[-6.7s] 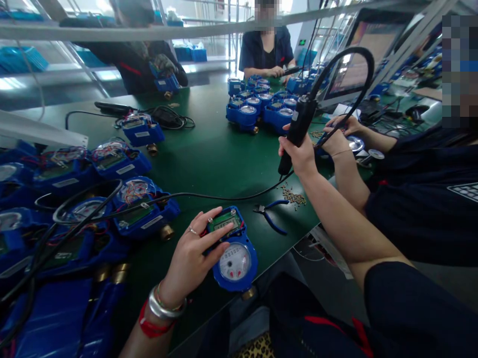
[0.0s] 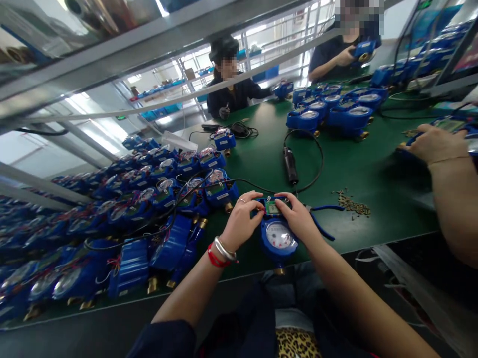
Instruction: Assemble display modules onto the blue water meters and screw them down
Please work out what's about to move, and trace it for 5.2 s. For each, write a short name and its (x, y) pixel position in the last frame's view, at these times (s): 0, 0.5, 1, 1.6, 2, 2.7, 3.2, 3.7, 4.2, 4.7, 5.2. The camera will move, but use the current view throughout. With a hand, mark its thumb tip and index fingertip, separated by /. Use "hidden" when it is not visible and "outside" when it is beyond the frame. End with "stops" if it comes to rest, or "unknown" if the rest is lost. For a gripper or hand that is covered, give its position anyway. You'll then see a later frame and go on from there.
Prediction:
blue water meter: (278, 229) (274, 229) (271, 230) stops
left hand: (262, 212)/(265, 212) (257, 218)/(257, 215) (254, 211)/(255, 213) (254, 210)/(255, 214) (254, 203)/(255, 209) (254, 210)/(260, 208) (257, 206)/(259, 212) (254, 212)/(259, 212) (255, 206)/(260, 210) stops

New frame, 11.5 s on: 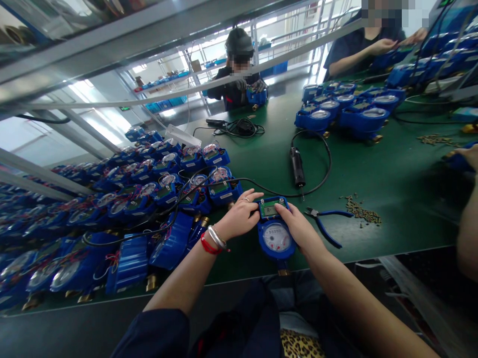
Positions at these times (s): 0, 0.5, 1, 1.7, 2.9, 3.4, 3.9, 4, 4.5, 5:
blue water meter: (275, 230) (274, 230) (275, 230) (277, 230) (359, 142) (354, 138) (353, 134) (353, 132) (354, 136) (354, 136)
left hand: (259, 213)/(265, 215) (259, 211)/(263, 210) (248, 202)/(253, 198) (244, 202)/(251, 200) (253, 206)/(260, 206) unknown

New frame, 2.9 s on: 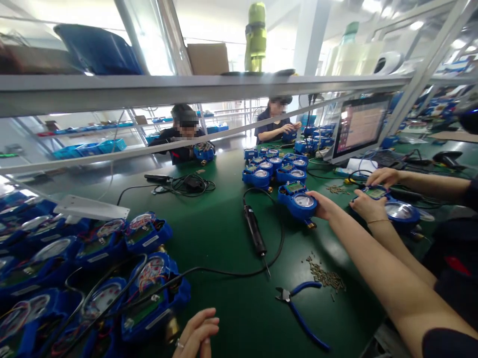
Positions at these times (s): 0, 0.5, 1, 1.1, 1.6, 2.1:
blue water meter: (298, 201) (293, 196) stops
right hand: (307, 194)/(301, 199) (302, 185)/(297, 193) (295, 203)/(305, 189) (296, 202)/(305, 187) (293, 252)/(289, 236) (306, 351)/(293, 341)

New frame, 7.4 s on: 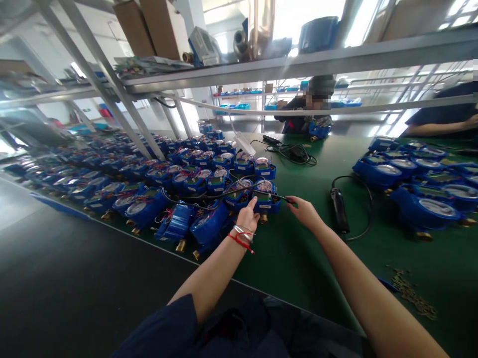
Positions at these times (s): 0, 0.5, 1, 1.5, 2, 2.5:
blue water meter: (265, 197) (269, 199) (291, 247) (298, 241) (302, 241) (299, 254)
black power cable: (284, 199) (286, 177) (282, 186) (298, 196) stops
left hand: (256, 198)/(258, 199) (259, 202)/(261, 204) (273, 232)/(274, 225) (289, 215)/(288, 209) (291, 208)/(300, 211) (291, 219)/(297, 221)
right hand: (289, 204)/(286, 197) (296, 181)/(295, 179) (293, 195)/(292, 188) (311, 231)/(303, 229) (311, 247)/(307, 245) (315, 261)/(309, 256)

